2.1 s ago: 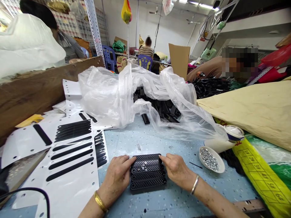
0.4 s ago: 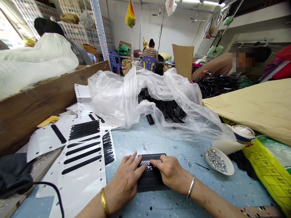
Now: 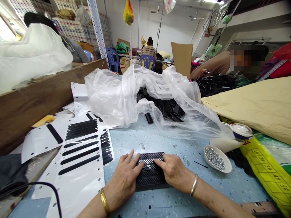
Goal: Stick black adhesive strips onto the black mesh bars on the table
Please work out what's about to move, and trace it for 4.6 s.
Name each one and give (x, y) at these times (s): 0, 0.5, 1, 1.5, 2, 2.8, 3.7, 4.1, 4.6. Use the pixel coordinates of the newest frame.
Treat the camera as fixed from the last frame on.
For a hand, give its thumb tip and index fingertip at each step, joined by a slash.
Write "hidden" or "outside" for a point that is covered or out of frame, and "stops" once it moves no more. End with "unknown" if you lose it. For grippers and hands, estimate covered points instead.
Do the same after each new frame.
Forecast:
left hand: (131, 174)/(145, 164) (125, 172)/(140, 162) (124, 173)/(140, 163) (130, 167)/(143, 164) (129, 166)/(140, 162) (124, 174)/(140, 162) (126, 169)/(140, 164) (143, 169)/(142, 175) unknown
right hand: (164, 165)/(155, 162) (177, 166)/(164, 160) (176, 166)/(164, 160) (175, 169)/(163, 163) (174, 169)/(163, 162) (175, 170)/(164, 162) (173, 164)/(164, 160) (152, 163)/(151, 167) (158, 166)/(158, 171)

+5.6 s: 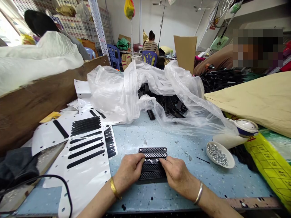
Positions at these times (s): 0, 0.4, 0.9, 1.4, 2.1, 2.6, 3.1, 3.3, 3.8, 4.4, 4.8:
left hand: (143, 159)/(146, 162) (138, 170)/(147, 162) (138, 168)/(147, 163) (138, 167)/(147, 161) (130, 172)/(143, 164) (128, 173)/(141, 163) (142, 166)/(147, 162) (147, 163)/(147, 166) (145, 165)/(144, 172) (143, 171)/(146, 171) (139, 175)/(147, 170)
right hand: (166, 165)/(159, 163) (166, 168)/(156, 161) (178, 170)/(166, 161) (177, 169)/(167, 162) (175, 168)/(166, 164) (177, 170)/(166, 161) (164, 163)/(161, 166) (155, 162)/(155, 167) (154, 163)/(155, 169) (161, 164)/(157, 167) (164, 175)/(155, 169)

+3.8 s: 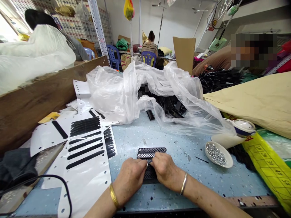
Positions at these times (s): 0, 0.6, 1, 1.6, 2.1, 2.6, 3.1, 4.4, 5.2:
small silver washer: hidden (153, 166) (153, 166) (153, 166) (153, 166) (153, 166) (153, 166) (147, 175) (141, 177)
left hand: (145, 165)/(144, 172) (142, 171)/(146, 171) (139, 175)/(147, 170) (138, 174)/(147, 168) (134, 176)/(144, 170) (133, 177)/(143, 171) (126, 174)/(142, 173) (137, 188)/(149, 176) (124, 190)/(142, 177)
right hand: (154, 163)/(154, 169) (161, 164)/(156, 167) (164, 175)/(154, 169) (180, 176)/(169, 169) (180, 176)/(168, 170) (181, 177)/(168, 169) (174, 172)/(169, 174) (167, 183)/(160, 179) (169, 187)/(161, 176)

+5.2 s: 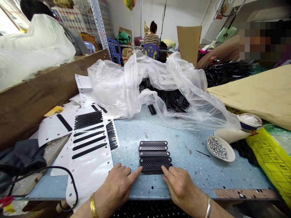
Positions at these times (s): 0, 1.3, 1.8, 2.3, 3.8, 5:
right hand: (169, 178)/(161, 167) (216, 147)/(217, 149) (218, 144)/(216, 145) (217, 143)/(214, 144) (175, 173)/(166, 166) (171, 169)/(166, 162)

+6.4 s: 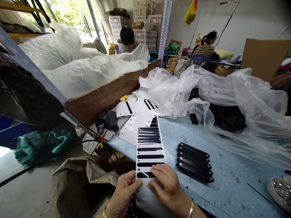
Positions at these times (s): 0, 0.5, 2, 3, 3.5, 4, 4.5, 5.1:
white backing sheet with black strips: (151, 162) (148, 160) (163, 156) stops
black adhesive strip: (147, 175) (149, 163) (218, 177) (188, 168) stops
black mesh bar: (195, 173) (195, 173) (195, 173) (188, 170) stops
left hand: (146, 182)/(149, 175) (148, 172)/(151, 170) (178, 163)/(177, 159) (179, 164)/(181, 162) (180, 164)/(182, 161) (179, 164)/(182, 160) (180, 164)/(184, 161) (180, 164)/(184, 162)
right hand: (153, 181)/(150, 172) (152, 163)/(149, 171) (222, 182)/(219, 177) (203, 175)/(199, 171) (201, 174)/(198, 170) (199, 174)/(197, 171) stops

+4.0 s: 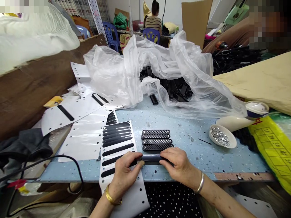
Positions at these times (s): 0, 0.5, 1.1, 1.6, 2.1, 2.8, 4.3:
left hand: (142, 161)/(144, 155) (142, 160)/(145, 155) (142, 160)/(145, 157) (143, 160)/(145, 157) (142, 160)/(143, 152) (143, 159)/(145, 155) (144, 164)/(147, 160)
right hand: (161, 160)/(159, 158) (160, 159)/(158, 156) (160, 161)/(158, 157) (162, 161)/(158, 156) (176, 165)/(175, 155) (175, 164)/(170, 157) (156, 156)/(156, 162)

